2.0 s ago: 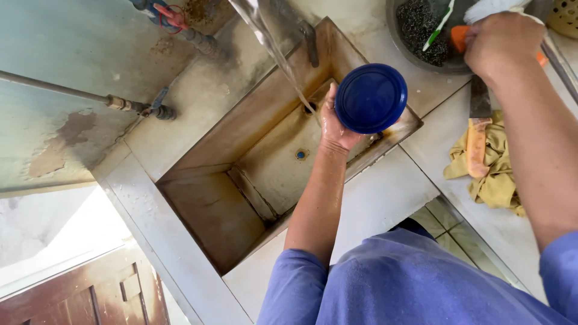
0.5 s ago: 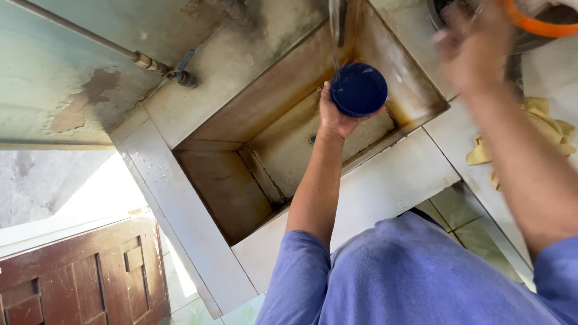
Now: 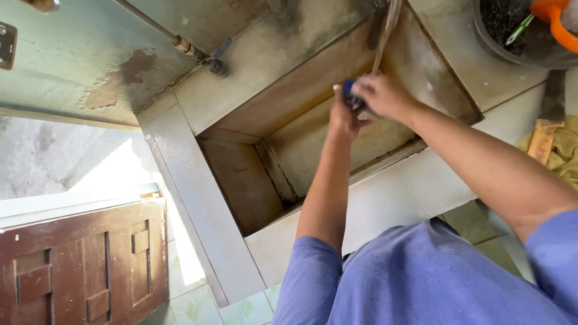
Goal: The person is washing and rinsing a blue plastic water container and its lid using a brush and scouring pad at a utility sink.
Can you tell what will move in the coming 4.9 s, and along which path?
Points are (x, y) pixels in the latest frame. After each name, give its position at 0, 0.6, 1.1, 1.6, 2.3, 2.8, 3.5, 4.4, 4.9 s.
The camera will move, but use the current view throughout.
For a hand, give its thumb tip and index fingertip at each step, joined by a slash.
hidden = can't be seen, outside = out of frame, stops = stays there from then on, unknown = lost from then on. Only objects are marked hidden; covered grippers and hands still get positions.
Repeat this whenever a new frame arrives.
dark blue round lid: (353, 94) (372, 95) (364, 96) (348, 96) (359, 97) (362, 90) (363, 86) (355, 96) (340, 108)
left hand: (337, 88)/(357, 87) (354, 70)/(365, 81) (335, 88)/(351, 82) (316, 90)/(331, 85) (334, 100)/(360, 88) (339, 86)/(337, 80) (341, 86)/(345, 86) (335, 89)/(341, 91) (328, 109)/(321, 97)
right hand: (355, 89)/(354, 87) (371, 60)/(366, 68) (365, 89)/(359, 86) (370, 122)/(358, 111) (352, 78)/(363, 78) (362, 131)/(351, 117) (354, 112)/(344, 91) (355, 68)/(355, 75) (356, 137)/(346, 123)

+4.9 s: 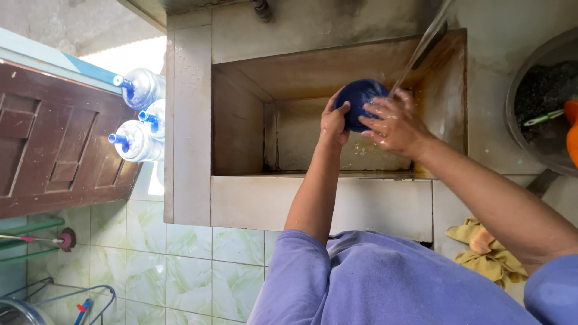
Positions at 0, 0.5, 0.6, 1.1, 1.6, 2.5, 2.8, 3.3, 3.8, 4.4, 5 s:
dark blue round lid: (361, 105) (367, 109) (359, 110) (364, 109) (364, 108) (378, 106) (375, 109) (345, 94) (335, 91) (333, 92) (343, 89)
left hand: (349, 102)/(348, 89) (354, 113)/(348, 94) (349, 115)/(345, 92) (356, 117)/(347, 105) (355, 111)/(344, 99) (366, 112)/(368, 95) (367, 126)/(369, 111) (331, 118)/(335, 98) (311, 119)/(315, 97) (309, 118)/(319, 89) (325, 100)/(339, 87)
right hand: (364, 136)/(362, 119) (381, 111)/(383, 103) (372, 116)/(368, 112) (384, 109)/(386, 107) (379, 109)/(380, 107) (380, 135)/(387, 109) (367, 131)/(384, 109) (332, 121)/(347, 93) (318, 124)/(326, 95) (315, 120)/(315, 97) (333, 103)/(367, 81)

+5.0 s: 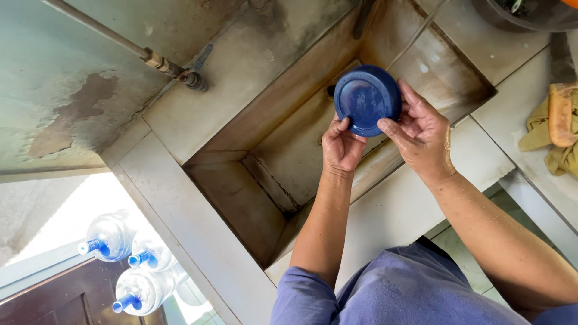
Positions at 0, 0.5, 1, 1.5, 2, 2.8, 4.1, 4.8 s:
dark blue round lid: (368, 100) (364, 91) (372, 89) (370, 102) (388, 91) (423, 118) hidden hidden
left hand: (348, 121)/(350, 98) (348, 112)/(349, 94) (352, 107)/(351, 94) (344, 97)/(358, 93) (340, 76)/(377, 71) (388, 116)/(388, 95) unknown
right hand: (382, 123)/(400, 79) (384, 114)/(392, 78) (399, 102)/(403, 75) (390, 115)/(385, 92) (397, 135)/(381, 123) (466, 151)/(484, 125) unknown

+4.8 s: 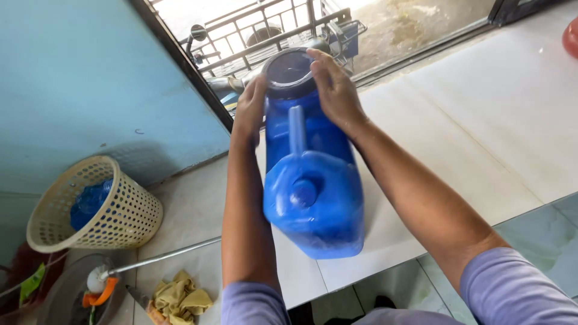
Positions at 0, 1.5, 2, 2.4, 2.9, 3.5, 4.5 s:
dark blue round lid: (291, 70) (320, 161) (283, 172) hidden hidden hidden hidden
blue plastic water container: (310, 170) (352, 213) (336, 213) (333, 201) hidden hidden hidden
left hand: (262, 79)/(267, 73) (310, 184)/(300, 180) (292, 213)/(280, 213) (320, 226)/(312, 220) (297, 284)/(280, 284) outside outside
right hand: (313, 67)/(309, 51) (358, 194)/(358, 176) (334, 189)/(334, 173) (331, 215)/(327, 189) (310, 291)/(294, 266) outside outside

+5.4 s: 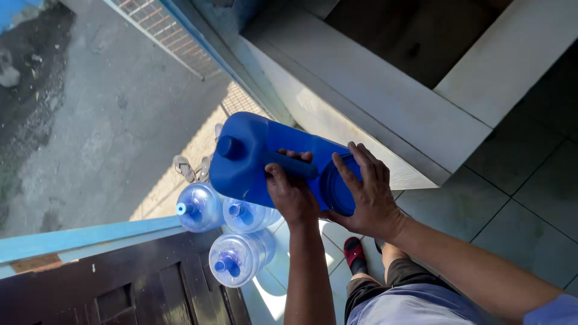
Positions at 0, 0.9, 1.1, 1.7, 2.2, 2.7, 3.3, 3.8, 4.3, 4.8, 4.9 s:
blue plastic water container: (282, 164) outside outside outside outside (447, 42) (487, 3) (477, 40) (477, 63) (484, 41) (483, 39)
dark blue round lid: (345, 186) outside outside outside outside outside stops

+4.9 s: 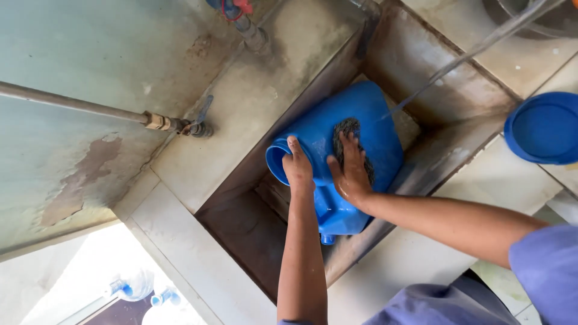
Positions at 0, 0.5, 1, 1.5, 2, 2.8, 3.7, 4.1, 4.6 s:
blue plastic water container: (341, 158) (347, 159) (362, 156) (360, 159) (355, 153) (379, 158) (327, 174) (335, 181) (333, 177)
dark steel scouring pad: (350, 144) (356, 122) (340, 102) (338, 107) (381, 128) (378, 154) (340, 169) (349, 139) (381, 125)
left hand: (290, 136)/(309, 155) (296, 137)/(312, 155) (319, 112)/(332, 117) (323, 104)/(337, 107) (336, 109)/(335, 117) (308, 178)/(316, 180) (334, 209)/(340, 208) (330, 208)/(334, 203) (327, 208)/(333, 202)
right hand: (329, 160)/(344, 135) (342, 129)/(356, 113) (340, 126)/(334, 104) (343, 124)/(330, 107) (378, 114)/(371, 115) (330, 161)/(333, 154) (319, 189)/(311, 173) (328, 143)/(334, 133) (371, 132)/(381, 134)

